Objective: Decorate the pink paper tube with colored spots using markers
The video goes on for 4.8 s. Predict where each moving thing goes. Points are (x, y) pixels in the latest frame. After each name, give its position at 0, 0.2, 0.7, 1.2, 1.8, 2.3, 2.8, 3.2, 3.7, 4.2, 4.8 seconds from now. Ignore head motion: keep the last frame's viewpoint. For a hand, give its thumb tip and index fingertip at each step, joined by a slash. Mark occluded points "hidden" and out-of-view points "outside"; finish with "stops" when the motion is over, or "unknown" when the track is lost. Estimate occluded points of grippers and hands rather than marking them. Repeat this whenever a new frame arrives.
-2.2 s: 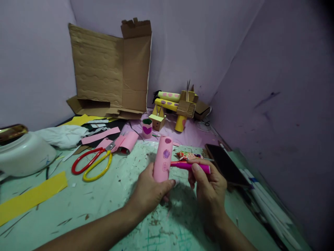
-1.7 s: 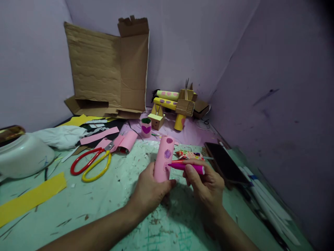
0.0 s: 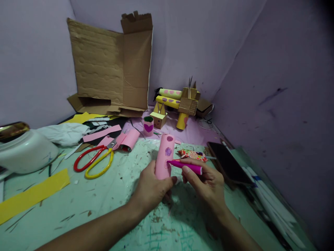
pink paper tube with spots: (165, 157) (165, 157) (165, 157) (165, 157) (165, 157) (165, 157) (165, 157) (165, 157) (165, 157) (165, 158) (172, 162)
magenta marker: (186, 167) (184, 169) (186, 166) (185, 169) (187, 166) (188, 168) (187, 166) (187, 168) (186, 170) (185, 171) (199, 148)
left hand: (177, 177)/(169, 168) (175, 177)/(169, 168) (176, 178)/(169, 169) (176, 177)/(169, 168) (177, 177)/(169, 169) (176, 178)/(169, 169) (177, 177)/(169, 168) (177, 178)/(169, 169) (176, 178)/(169, 169) (176, 178)/(169, 169) (180, 185)/(171, 169)
right hand: (183, 167)/(178, 162) (182, 168)/(177, 164) (183, 167)/(179, 163) (182, 169)/(177, 165) (185, 167)/(180, 163) (185, 167)/(181, 164) (185, 167)/(180, 163) (184, 168)/(179, 163) (184, 169)/(180, 166) (182, 170)/(178, 167) (195, 153)/(196, 143)

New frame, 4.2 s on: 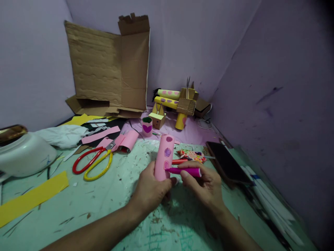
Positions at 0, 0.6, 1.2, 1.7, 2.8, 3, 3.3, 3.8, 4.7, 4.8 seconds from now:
pink paper tube with spots: (164, 158) (171, 163) (182, 174) (184, 174) (169, 160) (169, 159) (168, 160) (169, 158) (162, 157) (162, 157)
magenta marker: (184, 172) (197, 148) (209, 153) (209, 152) (198, 166) (195, 165) (197, 167) (205, 173) (172, 180) (172, 180)
left hand: (175, 179)/(168, 169) (179, 185)/(170, 170) (174, 174)/(187, 188) (176, 183)/(187, 185) (165, 168)/(173, 170) (165, 168)/(173, 170) (166, 170)/(172, 170) (166, 164)/(168, 164) (168, 184)/(176, 190) (167, 184)/(176, 191)
right hand: (181, 170)/(177, 168) (193, 153)/(194, 143) (203, 161)/(193, 148) (206, 158)/(196, 144) (199, 162)/(191, 162) (197, 163)/(190, 161) (197, 163)/(189, 165) (199, 161)/(192, 173) (168, 179)/(166, 177) (168, 180)/(166, 177)

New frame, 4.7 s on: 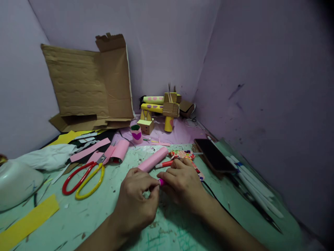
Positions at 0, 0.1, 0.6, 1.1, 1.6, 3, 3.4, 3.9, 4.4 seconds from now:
pink paper tube with spots: (152, 161) (152, 161) (152, 161) (153, 162) (155, 160) (159, 166) stops
magenta marker: (163, 182) (163, 182) (163, 185) (169, 171) (200, 144) (183, 169) (179, 170) (176, 170) (200, 170)
left hand: (159, 186)/(167, 191) (159, 187)/(166, 192) (158, 186)/(162, 195) (151, 171)/(151, 171) (157, 171)/(156, 172) (163, 183)/(165, 181) (167, 187)/(165, 184) (165, 185)/(165, 181) (166, 184)/(163, 182)
right hand: (160, 182)/(158, 180) (160, 183)/(158, 181) (162, 189)/(159, 185) (167, 171)/(164, 170) (196, 144)/(196, 138) (182, 168)/(177, 165) (177, 171)/(172, 166) (175, 170)/(171, 168) (198, 171)/(195, 168)

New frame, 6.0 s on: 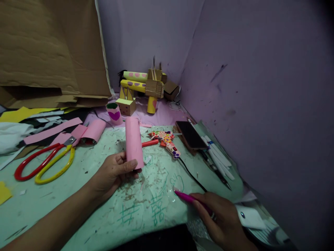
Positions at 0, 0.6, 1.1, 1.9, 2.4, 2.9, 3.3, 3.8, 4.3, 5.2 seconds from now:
pink paper tube with spots: (134, 144) (134, 144) (134, 144) (133, 143) (117, 140) (114, 140) stops
magenta marker: (192, 202) (193, 200) (193, 198) (192, 198) (193, 198) (190, 197) (193, 185) (186, 190) (175, 178) (201, 167)
red marker: (149, 143) (149, 143) (149, 143) (149, 143) (149, 143) (149, 143) (149, 143) (149, 143) (149, 143) (171, 183)
clear cap of magenta marker: (147, 160) (147, 160) (147, 160) (147, 160) (147, 160) (154, 167) (159, 173) (165, 184) (165, 178) (189, 164)
clear cap of red marker: hidden hidden hidden hidden (138, 146) (138, 146) (138, 146) (138, 146) (138, 146) (138, 157)
left hand: (143, 163)/(139, 161) (142, 161)/(139, 161) (140, 161)/(139, 160) (140, 161)/(139, 161) (118, 146)/(108, 152) (149, 158)/(147, 162) (160, 176)/(164, 173) (167, 187)/(170, 187) (162, 178)/(165, 186) (149, 179)/(157, 176)
right hand: (196, 203)/(188, 198) (195, 200)/(189, 197) (196, 200)/(189, 193) (194, 196)/(191, 200) (192, 197)/(190, 196) (191, 195)/(190, 198) (198, 181)/(193, 187) (188, 186)/(185, 190) (182, 164)/(185, 181) (185, 178)/(178, 173)

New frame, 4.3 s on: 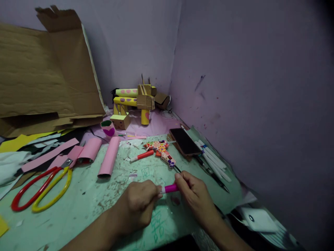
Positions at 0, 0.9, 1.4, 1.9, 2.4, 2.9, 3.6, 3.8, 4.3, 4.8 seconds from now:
pink paper tube with spots: (110, 157) (110, 157) (110, 157) (108, 156) (129, 160) (138, 165) (126, 163) stops
magenta marker: (171, 188) (196, 174) stops
red marker: (145, 155) (166, 195) (186, 182) (164, 150) (150, 132) (150, 133) (154, 159) (150, 161) (148, 165) (147, 162)
clear cap of magenta marker: (161, 190) (184, 171) (184, 171) hidden hidden hidden hidden hidden hidden hidden
clear cap of red marker: (134, 160) (133, 171) (132, 181) (133, 166) hidden hidden hidden hidden hidden hidden
left hand: (157, 191)/(162, 198) (144, 193)/(152, 188) (135, 180)/(137, 186) (110, 159)/(102, 152) (123, 178)/(127, 161) (135, 190)/(142, 181) (129, 178)/(136, 177) stops
right hand: (175, 173)/(181, 190) (178, 187)/(172, 183) (181, 183)/(194, 202) (166, 151)/(165, 150) (144, 142)/(153, 127) (140, 145)/(149, 129) (154, 158)/(150, 157) (150, 162)/(146, 161) (146, 166)/(141, 163) (146, 164)/(142, 163)

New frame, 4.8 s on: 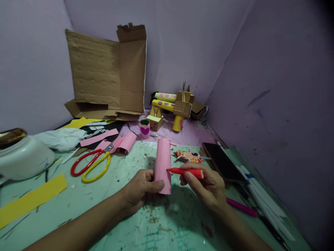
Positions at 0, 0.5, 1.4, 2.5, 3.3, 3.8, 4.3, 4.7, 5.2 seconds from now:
left hand: (170, 186)/(170, 183) (170, 187)/(170, 183) (172, 189)/(171, 184) (170, 189)/(172, 171) stops

